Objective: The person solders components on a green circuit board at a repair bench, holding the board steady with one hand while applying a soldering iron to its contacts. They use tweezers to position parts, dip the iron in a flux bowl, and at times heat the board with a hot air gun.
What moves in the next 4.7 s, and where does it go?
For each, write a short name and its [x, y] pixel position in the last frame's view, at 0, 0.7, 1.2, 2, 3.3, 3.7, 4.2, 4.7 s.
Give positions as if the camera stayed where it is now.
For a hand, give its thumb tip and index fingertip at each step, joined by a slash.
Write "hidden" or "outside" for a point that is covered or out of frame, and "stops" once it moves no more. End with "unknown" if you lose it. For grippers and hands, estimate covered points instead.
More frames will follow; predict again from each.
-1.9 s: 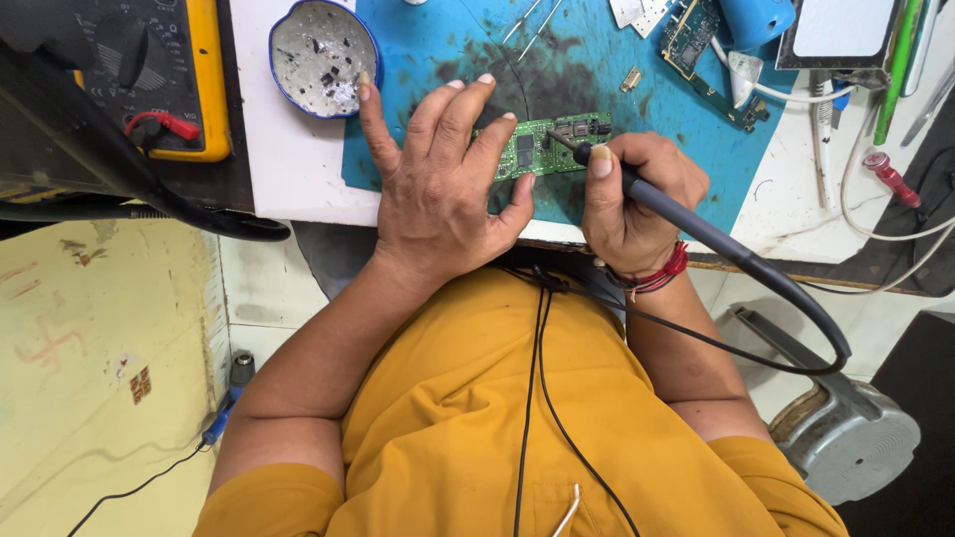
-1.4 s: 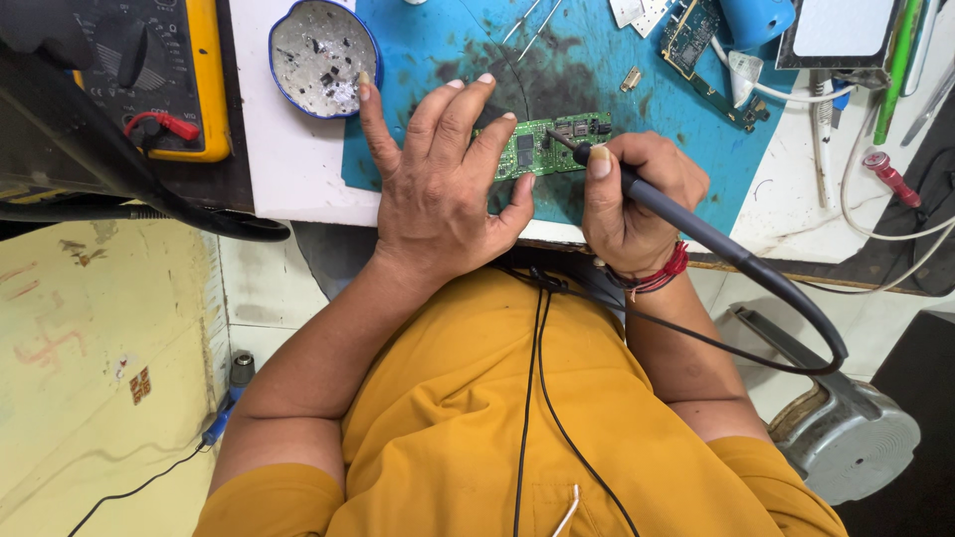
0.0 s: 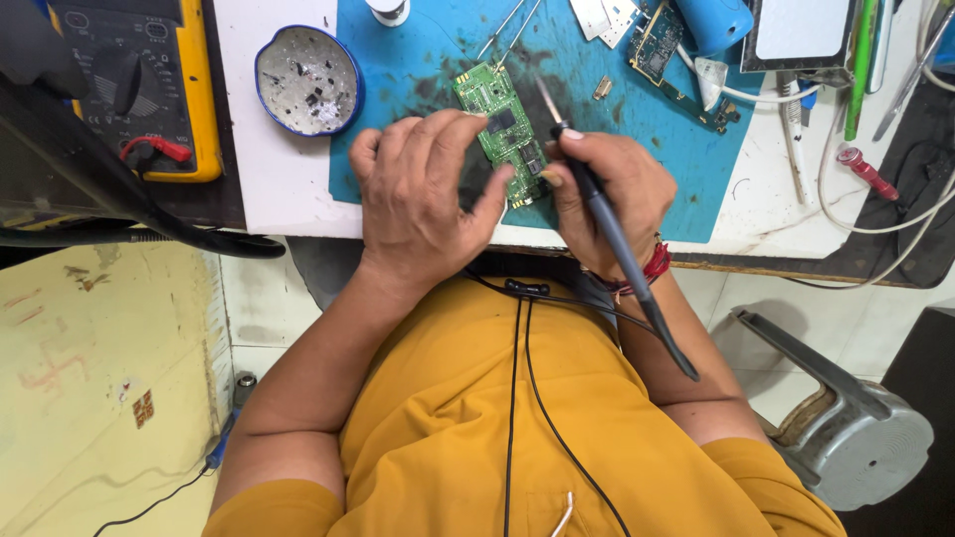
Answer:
grey soldering iron: [612, 227] [660, 233] [659, 235] [656, 229] [650, 228] [650, 225] [661, 228] [664, 241]
left hand: [504, 172]/[477, 118] [525, 208]/[486, 105] [526, 207]/[489, 104] [529, 207]/[493, 105] [526, 205]/[487, 104] [525, 205]/[486, 103] [524, 204]/[482, 110] [494, 175]/[485, 113]
right hand: [543, 164]/[566, 138] [578, 168]/[589, 169] [572, 167]/[584, 172] [568, 162]/[583, 168] [566, 161]/[578, 165] [565, 160]/[578, 165] [581, 166]/[591, 165] [567, 179]/[583, 183]

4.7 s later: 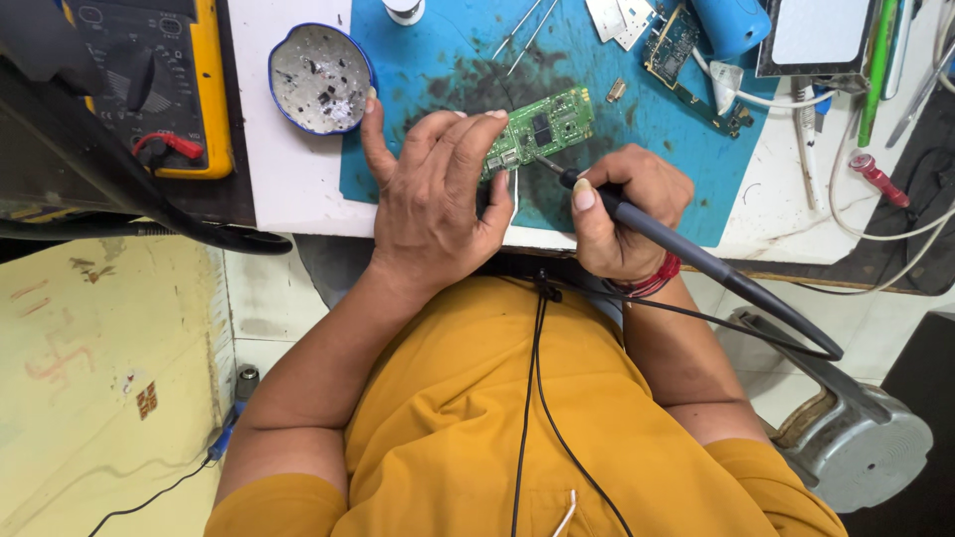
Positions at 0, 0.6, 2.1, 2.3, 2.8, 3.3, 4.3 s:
grey soldering iron: [676, 245] [667, 243] [652, 252] stops
left hand: [505, 176]/[499, 113] [505, 171]/[493, 110] [485, 175]/[485, 165] [486, 175]/[486, 161] [486, 174]/[488, 156] [488, 173]/[488, 157] [495, 169]/[487, 141]
right hand: [580, 181]/[595, 185] [571, 179]/[585, 184] [559, 195]/[578, 190] stops

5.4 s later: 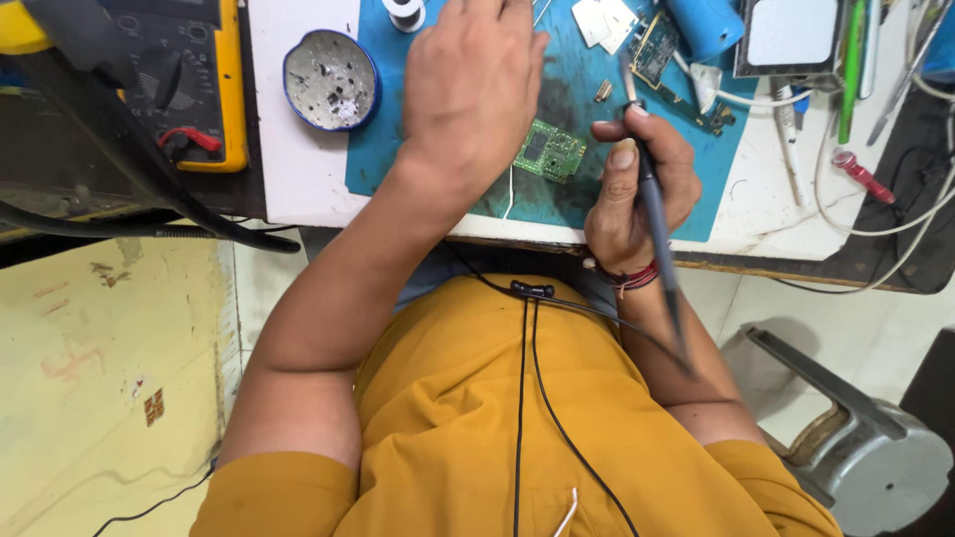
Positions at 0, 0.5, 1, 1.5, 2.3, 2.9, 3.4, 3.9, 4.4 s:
grey soldering iron: [655, 213] [637, 210] [559, 181] [606, 189] [639, 235] [637, 235] [640, 234] [635, 238] [634, 238]
metal tweezers: [540, 9] [508, 32] [399, 190] [433, 121] [449, 123] stops
left hand: [533, 50]/[520, 16] [495, 72]/[487, 55] [436, 177]/[435, 155] [485, 122]/[481, 109] [495, 132]/[486, 123] stops
right hand: [622, 151]/[632, 119] [589, 127]/[590, 123] [537, 172]/[551, 112] [566, 144]/[604, 117] [546, 172]/[558, 167] [547, 175]/[556, 168] [559, 179]/[575, 172] [549, 180]/[565, 175] [549, 179]/[565, 173]

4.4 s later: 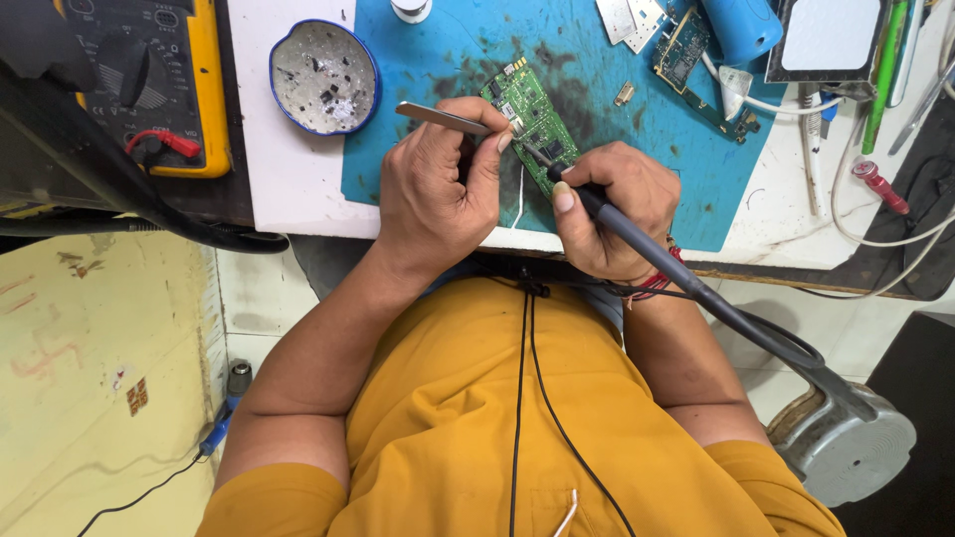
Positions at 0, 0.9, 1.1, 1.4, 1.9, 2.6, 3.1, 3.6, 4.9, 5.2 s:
grey soldering iron: [649, 249] [650, 249] [650, 249] [651, 250] [657, 249] [638, 229] [609, 231] [654, 243] [688, 230] [668, 234]
right hand: [561, 181]/[578, 176] [561, 182]/[580, 178] [560, 182]/[578, 178] [559, 182]/[577, 177] [563, 182]/[581, 178] [577, 164]/[589, 149] [563, 168]/[576, 143] [561, 175]/[574, 170] [593, 162]/[601, 156] [569, 162]/[584, 165]

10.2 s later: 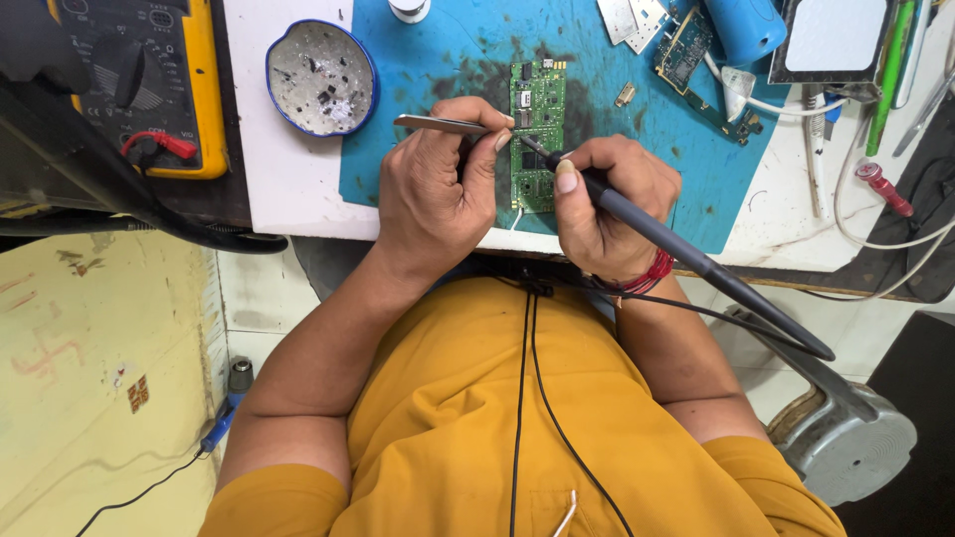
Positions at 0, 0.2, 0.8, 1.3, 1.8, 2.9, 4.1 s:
grey soldering iron: [662, 237] [661, 237] [685, 237] [673, 229] [668, 231] [687, 227] [579, 176]
metal tweezers: [460, 127] [459, 126] [455, 121] [473, 127] [475, 127] [472, 126] [433, 126]
right hand: [566, 159]/[579, 164] [567, 161]/[580, 165] [593, 166]/[601, 172] [581, 161]/[590, 167] [575, 159]/[585, 166] [629, 152]/[636, 145] [527, 165]/[575, 107]

